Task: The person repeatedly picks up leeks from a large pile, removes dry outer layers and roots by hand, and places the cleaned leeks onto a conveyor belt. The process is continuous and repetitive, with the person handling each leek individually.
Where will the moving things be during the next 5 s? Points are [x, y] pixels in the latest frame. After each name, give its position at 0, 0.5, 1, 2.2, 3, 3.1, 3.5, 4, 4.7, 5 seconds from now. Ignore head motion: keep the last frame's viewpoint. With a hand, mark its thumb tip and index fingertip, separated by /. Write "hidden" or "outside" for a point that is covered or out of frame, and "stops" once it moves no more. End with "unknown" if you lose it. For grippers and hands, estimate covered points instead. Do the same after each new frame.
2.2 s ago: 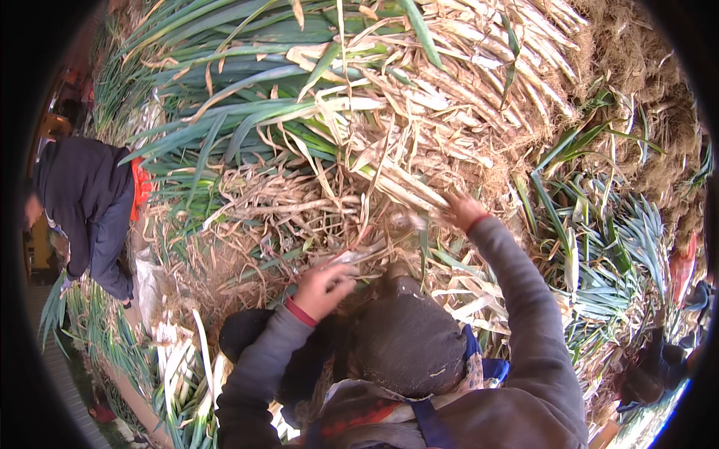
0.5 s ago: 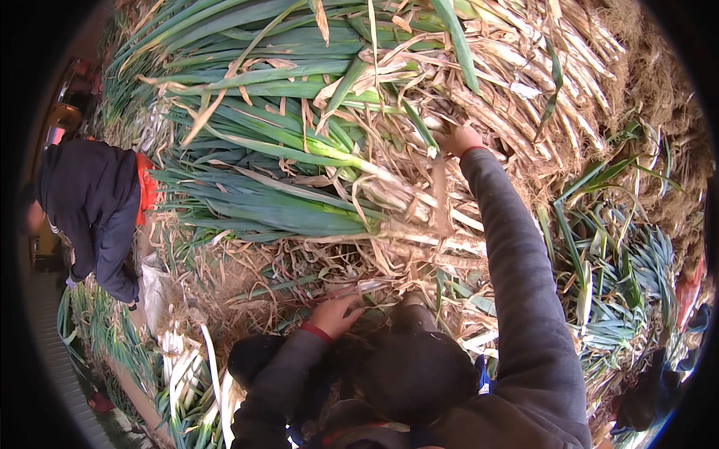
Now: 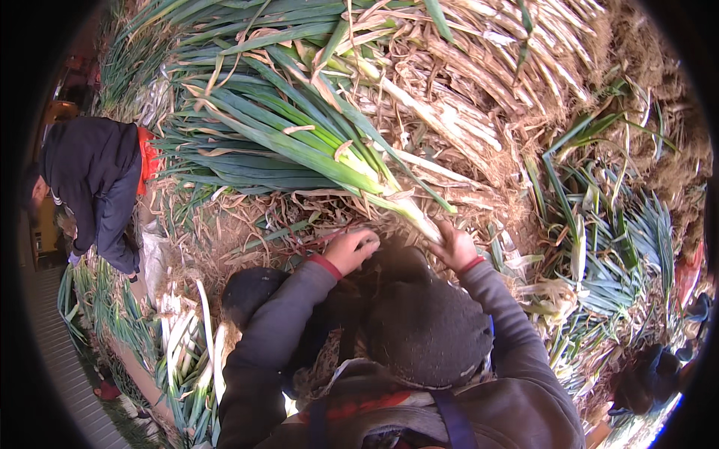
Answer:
thick leek with fanned green leaves: [365, 182] [403, 178] [352, 168] [364, 195] [355, 193] [359, 196] [360, 206] [286, 196] [268, 163] [280, 165]
left hand: [376, 244]/[376, 241] [385, 183]/[419, 163] [285, 132]/[354, 118] [302, 187]/[331, 151] [306, 192]/[342, 163] [306, 190]/[350, 168] [298, 188]/[356, 189] [207, 179]/[250, 174] [300, 149]/[307, 168] [299, 149]/[303, 163]
right hand: [427, 247]/[436, 228] [452, 228]/[448, 217] [477, 252]/[485, 224] [453, 195]/[455, 193] [387, 223]/[400, 213] [395, 211]/[397, 216] [396, 217]/[398, 220] [528, 230]/[523, 241] [449, 242]/[433, 231] [535, 274]/[532, 277]

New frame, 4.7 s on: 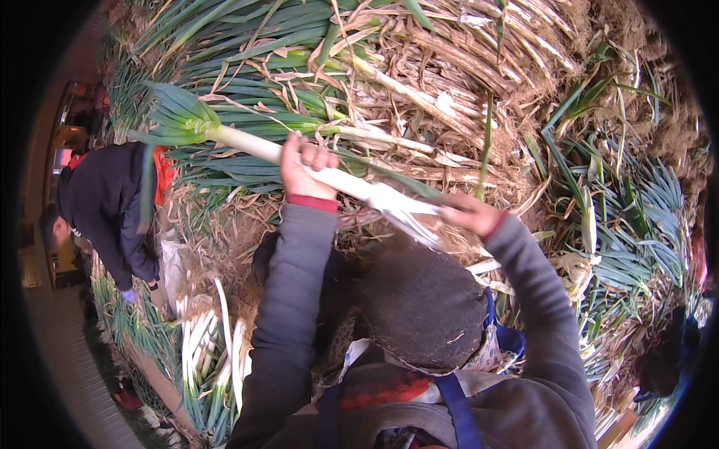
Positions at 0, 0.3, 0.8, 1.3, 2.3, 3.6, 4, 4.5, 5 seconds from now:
thick leek with fanned green leaves: [275, 154] [287, 159] [288, 164] [272, 177] [238, 370] hidden hidden hidden hidden
slender leek with long white stalk: [337, 130] [337, 130] [337, 130] [337, 130] [326, 127] [315, 168] [330, 185] [323, 178] [291, 187]
left hand: [300, 134]/[308, 150] [302, 139]/[307, 151] [277, 141]/[286, 153] [284, 159]/[290, 170] [215, 366]/[226, 364] [240, 136]/[288, 99] [283, 173]/[312, 158] [276, 151]/[309, 148] [249, 155]/[266, 159]
right hand: [447, 211]/[434, 205] [545, 247]/[543, 252] [400, 196]/[402, 189] [534, 320]/[537, 298] [417, 151]/[423, 148] [423, 198]/[419, 183] [367, 197]/[375, 195] [372, 193]/[373, 195] [443, 170]/[438, 185]

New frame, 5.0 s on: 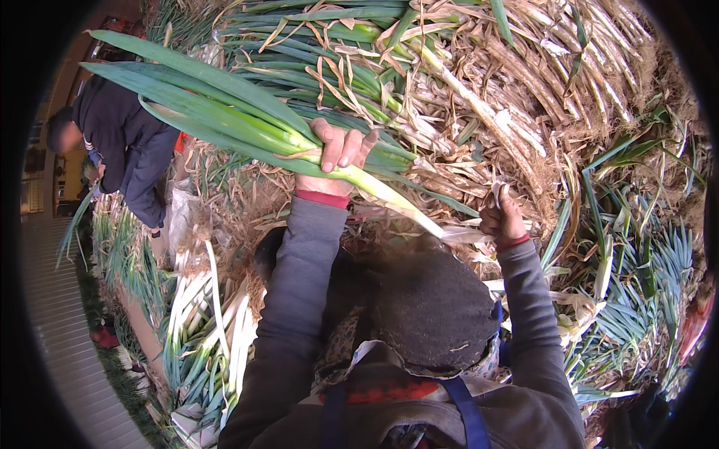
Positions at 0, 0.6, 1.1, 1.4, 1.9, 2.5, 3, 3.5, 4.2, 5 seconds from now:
slender leek with long white stalk: [343, 171] [314, 151] [287, 153] [299, 144] [328, 171] [272, 182] [223, 242] [237, 357] hidden hidden
thin curved peeled leek: [216, 292] [216, 292] [216, 292] [216, 292] [216, 292] [216, 292] [216, 292] [216, 292] [217, 292] [131, 258]
left hand: [305, 125]/[326, 134] [224, 114]/[255, 109] [228, 134]/[259, 122] [260, 136]/[281, 124] [292, 154]/[309, 127] [225, 185]/[216, 159] [175, 258]/[176, 227] [221, 358]/[226, 357] [237, 307]/[217, 297] [150, 277]/[134, 256]
right hand: [495, 190]/[485, 202] [464, 238]/[472, 233] [541, 270]/[544, 272] [529, 248]/[537, 240] [444, 185]/[440, 208] [531, 195]/[520, 195] [543, 196]/[522, 193] [481, 175]/[480, 162] [517, 195]/[515, 186] unknown

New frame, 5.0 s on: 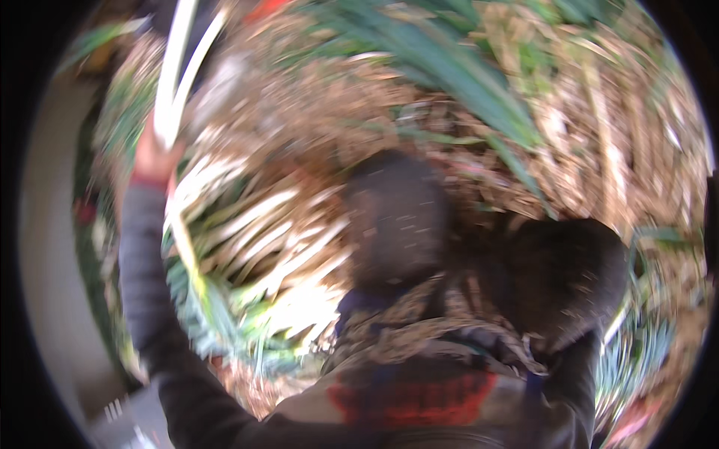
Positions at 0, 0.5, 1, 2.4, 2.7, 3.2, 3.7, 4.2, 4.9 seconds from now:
large leek with broad blue-green leaves: [534, 140] [534, 140] [534, 140] [525, 141] [532, 145] [594, 180] [578, 162] [591, 173] [582, 163]
thin curved peeled leek: [167, 101] [200, 167] [226, 209] hidden hidden hidden hidden hidden hidden

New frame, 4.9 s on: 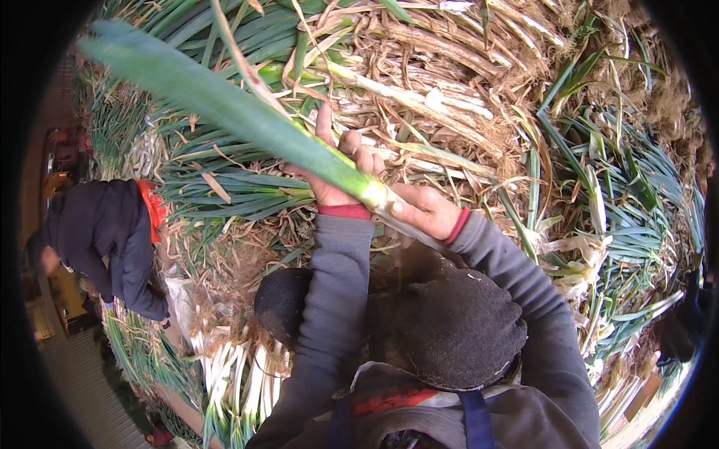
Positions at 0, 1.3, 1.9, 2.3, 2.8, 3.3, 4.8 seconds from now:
large leek with broad blue-green leaves: [362, 187] [349, 212] [351, 194] [356, 205] [355, 210] [364, 222] [260, 188]
left hand: [282, 164]/[320, 113] [271, 218]/[306, 167] [278, 180]/[295, 150] [295, 181]/[309, 159] [288, 185]/[311, 162] [257, 214]/[315, 159] [254, 159]/[259, 173]
right hand: [401, 212]/[398, 200] [456, 207]/[457, 212] [396, 224]/[402, 192] [417, 199]/[430, 203] [413, 211]/[413, 202] [393, 235]/[392, 224] [399, 224]/[408, 216]

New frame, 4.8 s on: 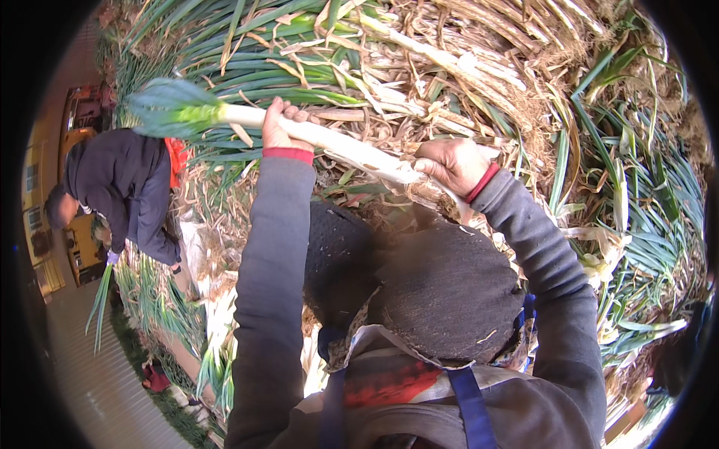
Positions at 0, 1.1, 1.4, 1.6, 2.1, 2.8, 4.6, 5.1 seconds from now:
large leek with broad blue-green leaves: [281, 122] [253, 149] [223, 215] [194, 303] hidden hidden hidden hidden
leek with dry tan outer skin: hidden [366, 101] [366, 101] [366, 101] [363, 102] [350, 95] stops
leek with straight blue-green leaves: hidden hidden [344, 140] [344, 140] [344, 140] [345, 142] [274, 135] [328, 119]
left hand: [278, 97]/[282, 111] [229, 131]/[236, 139] [186, 217]/[194, 219] [175, 309]/[183, 300] [233, 300]/[237, 304] [386, 178]/[398, 180] [205, 145]/[249, 110] [236, 132]/[278, 81]
right hand: [417, 170]/[428, 165] [420, 167]/[412, 128] [523, 181]/[517, 180] [474, 151]/[473, 144] [433, 136]/[433, 116] [414, 161]/[415, 140] [543, 232]/[543, 214] [359, 154]/[378, 139]

